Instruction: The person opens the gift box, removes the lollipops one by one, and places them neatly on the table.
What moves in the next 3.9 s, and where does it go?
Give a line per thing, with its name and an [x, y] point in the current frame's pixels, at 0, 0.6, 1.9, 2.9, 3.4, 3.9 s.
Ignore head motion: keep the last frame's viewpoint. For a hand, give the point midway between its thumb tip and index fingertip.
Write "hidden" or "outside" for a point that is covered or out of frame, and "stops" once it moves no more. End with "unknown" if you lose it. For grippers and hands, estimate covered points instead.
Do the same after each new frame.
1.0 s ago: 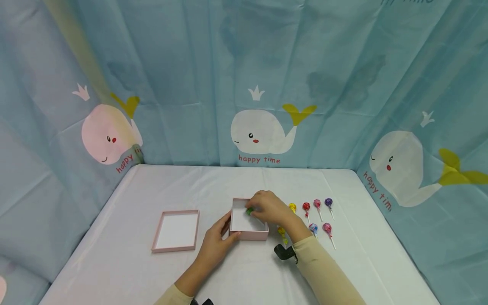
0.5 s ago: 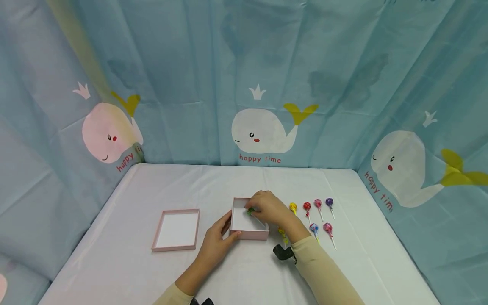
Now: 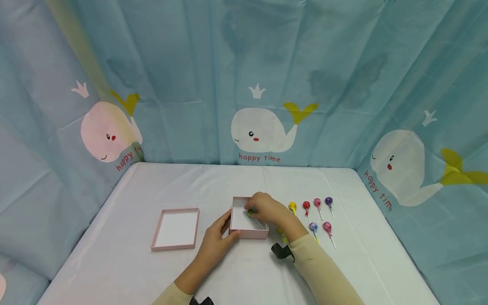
green lollipop: [251, 213] [247, 211] [309, 213] [341, 222] [338, 228] [338, 227]
right hand: [242, 214] [239, 211] [305, 210] [337, 218] [335, 224] [335, 224]

